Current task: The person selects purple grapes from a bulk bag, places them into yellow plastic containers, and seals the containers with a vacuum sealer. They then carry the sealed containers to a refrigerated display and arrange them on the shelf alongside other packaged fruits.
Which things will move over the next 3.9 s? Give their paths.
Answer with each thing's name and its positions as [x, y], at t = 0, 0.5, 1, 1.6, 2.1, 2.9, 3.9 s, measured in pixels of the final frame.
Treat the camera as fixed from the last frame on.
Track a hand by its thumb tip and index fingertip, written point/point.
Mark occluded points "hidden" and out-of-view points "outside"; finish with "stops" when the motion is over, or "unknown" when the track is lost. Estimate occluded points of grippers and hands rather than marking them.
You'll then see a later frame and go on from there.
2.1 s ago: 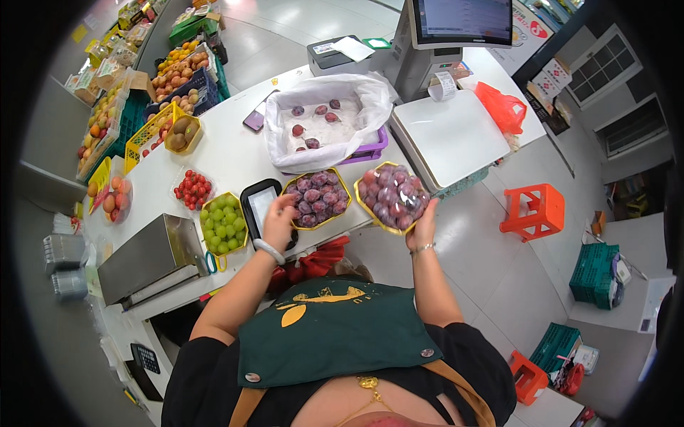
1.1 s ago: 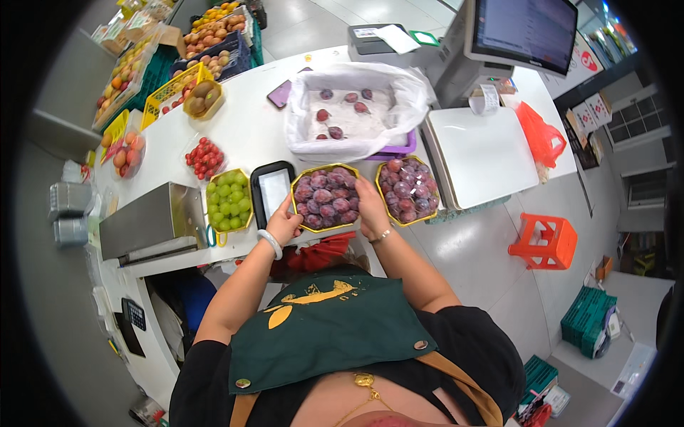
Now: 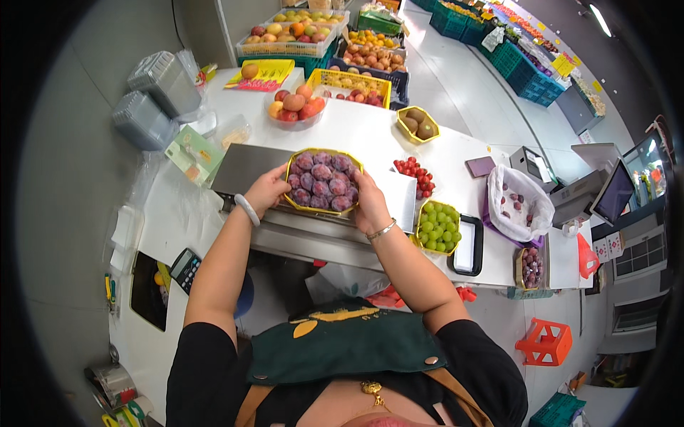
left hand: [291, 187]/[297, 164] [237, 199]/[242, 195] [264, 205]/[270, 208] [265, 208]/[266, 208] [261, 206]/[265, 213] [269, 206]/[265, 213] [259, 205]/[266, 204]
right hand: [357, 170]/[347, 162] [386, 221]/[371, 218] [383, 225]/[377, 228] [390, 239]/[390, 239] [379, 231]/[375, 236] [388, 240]/[383, 242] [388, 222]/[381, 224]

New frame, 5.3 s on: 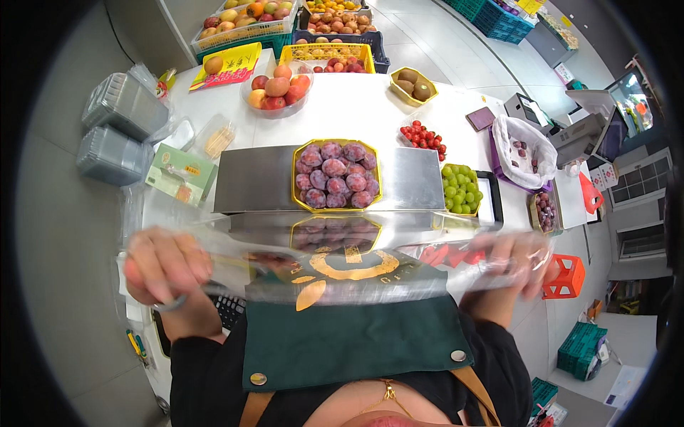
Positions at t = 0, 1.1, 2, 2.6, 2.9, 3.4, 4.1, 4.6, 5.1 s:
yellow tray of purple plums: [337, 175] [337, 175] [337, 175] [337, 174] [353, 189] [347, 258] [344, 265] [346, 272] [344, 265]
clear cling film: [342, 265] [335, 182] [335, 178] [336, 174] [346, 187] [341, 253] [344, 256] [350, 269] [347, 260]
small blue slide cutter: hidden hidden hidden hidden hidden hidden [249, 225] [245, 223] [330, 224]
left hand: [128, 251]/[168, 279] [296, 172]/[303, 167] [263, 168]/[263, 178] [297, 164]/[299, 151] [289, 174]/[309, 167] [308, 248]/[321, 241] [315, 249]/[334, 243] [323, 247]/[338, 241] [321, 247]/[339, 241]
right hand: [539, 254]/[513, 276] [371, 185]/[362, 181] [404, 174]/[401, 177] [368, 176]/[370, 153] [404, 169]/[373, 159] [373, 234]/[346, 238] [402, 230]/[401, 223] [253, 226]/[249, 223] [337, 223]/[332, 221]

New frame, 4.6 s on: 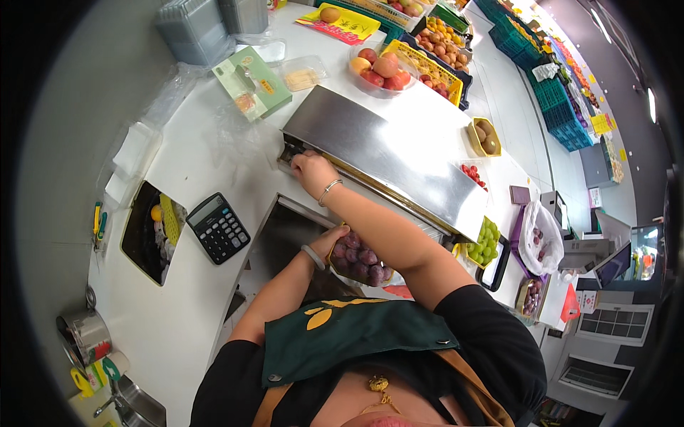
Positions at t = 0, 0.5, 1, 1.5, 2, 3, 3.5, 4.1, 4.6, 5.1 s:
yellow tray of purple plums: [530, 297] [530, 297] [530, 297] [530, 297] [530, 297] [522, 292] [533, 341] [564, 377] [576, 379] [601, 329]
yellow tray of purple plums: [361, 259] [363, 252] [374, 270] [460, 376] [481, 377] [517, 276] [555, 320] [572, 341] [589, 330] [590, 301]
clear cling film: [361, 259] [364, 249] [374, 263] [456, 370] [476, 374] hidden hidden hidden hidden hidden
small blue slide cutter: [293, 163] [370, 209] [440, 245] hidden hidden hidden hidden hidden hidden hidden
left hand: [349, 226]/[362, 228] [349, 225]/[363, 229] [354, 234]/[375, 244] [476, 350]/[468, 353] [495, 359]/[483, 365] [519, 248]/[515, 256] [557, 306]/[558, 303] [576, 327]/[575, 330] [591, 317]/[590, 323] [589, 293]/[590, 292]
right hand: [298, 170]/[294, 165] [375, 212]/[371, 208] [407, 296]/[386, 293] [490, 340]/[471, 327] [492, 380]/[488, 365] [518, 294]/[510, 293] [529, 337]/[520, 324] [555, 385]/[556, 375] [569, 389]/[570, 384] [598, 337]/[598, 329]

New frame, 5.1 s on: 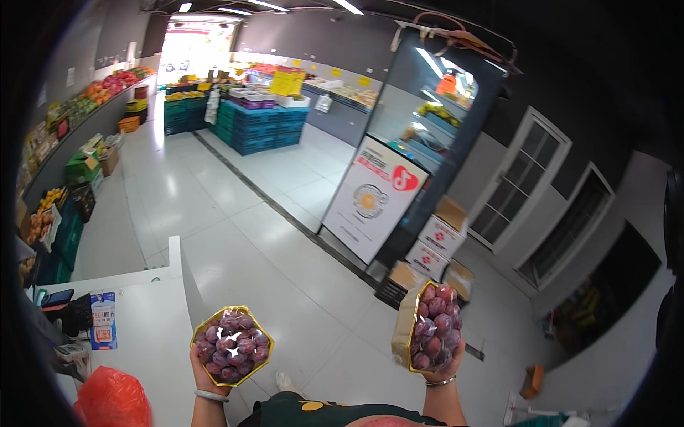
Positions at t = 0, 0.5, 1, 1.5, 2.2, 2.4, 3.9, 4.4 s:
yellow tray of purple plums: [430, 327] [409, 218] [363, 143] [349, 126] [360, 114] [359, 114] [404, 124] [417, 130]
yellow tray of purple plums: [232, 346] [283, 211] [274, 163] [289, 126] [319, 114] [328, 111] [412, 125] [426, 132]
left hand: [194, 340]/[219, 326] [256, 200]/[276, 200] [257, 157]/[267, 158] [280, 118]/[288, 122] [313, 108]/[318, 111] [323, 105]/[328, 108] [412, 121]/[415, 124] [426, 128]/[429, 131]
right hand: [462, 335]/[437, 317] [431, 233]/[419, 220] [373, 141]/[368, 136] [358, 132]/[353, 127] [365, 118]/[363, 118] [363, 117]/[362, 119] [430, 125]/[433, 128] [451, 123]/[452, 124]

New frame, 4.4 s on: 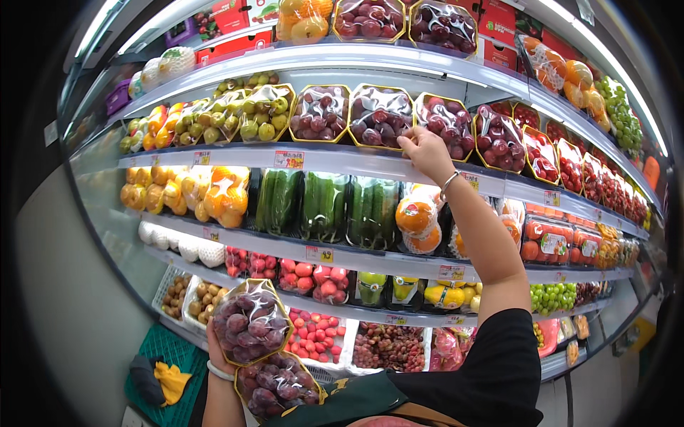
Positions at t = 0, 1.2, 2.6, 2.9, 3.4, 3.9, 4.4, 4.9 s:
yellow tray of purple plums: [279, 386] [238, 326] [244, 329] [243, 332] [234, 345] [225, 346] [243, 342] [245, 301]
yellow tray of purple plums: [251, 321] [237, 269] [240, 271] [238, 272] [230, 282] [216, 283] [228, 281] [198, 245]
wrapped yellow tray of dark plums: [381, 116] [381, 116] [384, 108] [402, 116] [382, 362] [340, 359] [332, 342] [332, 342]
left hand: [209, 316]/[238, 304] [205, 256]/[231, 254] [206, 259]/[232, 255] [207, 258]/[234, 253] [196, 270]/[218, 267] [184, 271]/[205, 267] [193, 270]/[215, 264] [171, 251]/[186, 240]
right hand: [400, 139]/[403, 141] [329, 131]/[331, 121] [408, 110]/[413, 120] [438, 117]/[434, 121] [408, 350]/[401, 349] [351, 357]/[355, 351] [323, 350]/[323, 341] [264, 290]/[249, 280]

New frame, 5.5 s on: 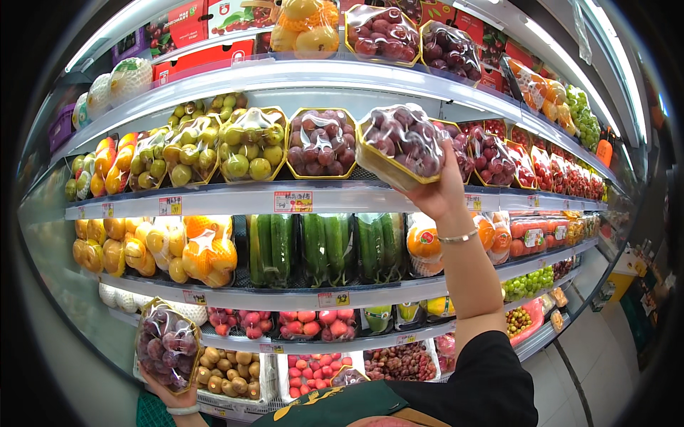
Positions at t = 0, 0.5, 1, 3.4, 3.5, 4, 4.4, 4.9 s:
yellow tray of purple plums: [402, 146] [383, 121] [379, 111] [304, 103] stops
yellow tray of purple plums: [168, 345] [178, 345] [189, 347] hidden [200, 342] [212, 299] [377, 161] [392, 138]
left hand: [140, 362]/[153, 341] [146, 360]/[158, 337] [152, 353]/[169, 338] unknown
right hand: [444, 139]/[410, 131] [423, 128]/[391, 118] [411, 117]/[389, 110] [305, 98]/[327, 93] [307, 96]/[323, 92] [356, 106]/[366, 112] [419, 119]/[394, 127] [418, 97]/[406, 98]

